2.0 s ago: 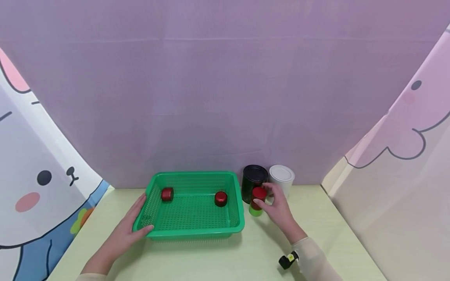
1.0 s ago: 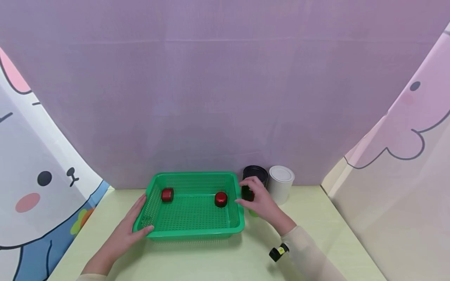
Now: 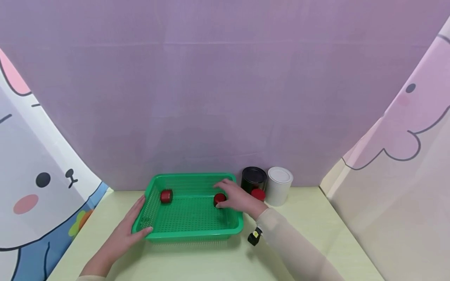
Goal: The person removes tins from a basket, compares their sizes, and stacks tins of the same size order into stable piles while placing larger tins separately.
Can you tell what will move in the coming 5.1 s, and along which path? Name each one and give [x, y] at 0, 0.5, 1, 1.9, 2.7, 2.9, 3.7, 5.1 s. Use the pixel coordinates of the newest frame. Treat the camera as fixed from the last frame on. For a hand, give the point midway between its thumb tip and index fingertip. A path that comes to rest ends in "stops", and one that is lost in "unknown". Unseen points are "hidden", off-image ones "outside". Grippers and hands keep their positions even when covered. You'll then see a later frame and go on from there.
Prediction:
small red tin: [219, 200] [219, 200] [219, 200] [219, 202] [214, 204] [214, 205] [210, 203] [210, 195]
right hand: [212, 197] [212, 199] [211, 200] [212, 199] [210, 206] [211, 206] [206, 205] [204, 195]

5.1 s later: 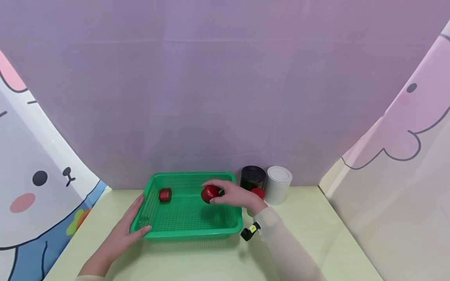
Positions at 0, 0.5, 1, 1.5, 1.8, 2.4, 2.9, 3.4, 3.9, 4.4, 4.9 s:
small red tin: [210, 194] [215, 193] [222, 194] [228, 193] [233, 194] [241, 193] [249, 192] [254, 189] [259, 188] stops
right hand: [203, 194] [210, 192] [216, 193] [224, 192] [231, 193] [236, 192] [247, 191] [252, 189] [254, 187] [256, 187] [258, 187]

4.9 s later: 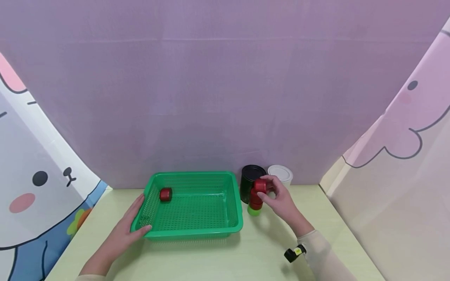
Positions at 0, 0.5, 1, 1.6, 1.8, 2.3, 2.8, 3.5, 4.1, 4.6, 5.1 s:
right hand: [259, 186] [258, 184] [255, 184] [255, 186] [256, 188] [255, 188] [255, 187] [250, 184] [218, 184] [196, 183] [181, 176]

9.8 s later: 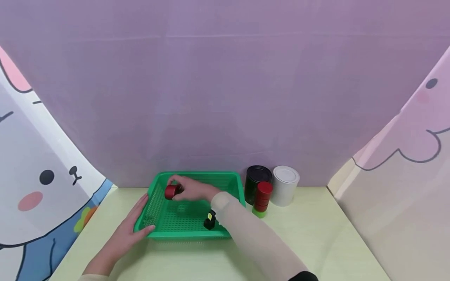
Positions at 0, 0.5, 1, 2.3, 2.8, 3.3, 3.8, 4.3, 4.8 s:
small red tin: [172, 192] [180, 194] [188, 197] [223, 199] [232, 196] [245, 190] [258, 185] [266, 182] [268, 180]
right hand: [168, 193] [176, 195] [185, 197] [220, 198] [231, 194] [242, 187] [253, 182] [261, 179] [263, 178]

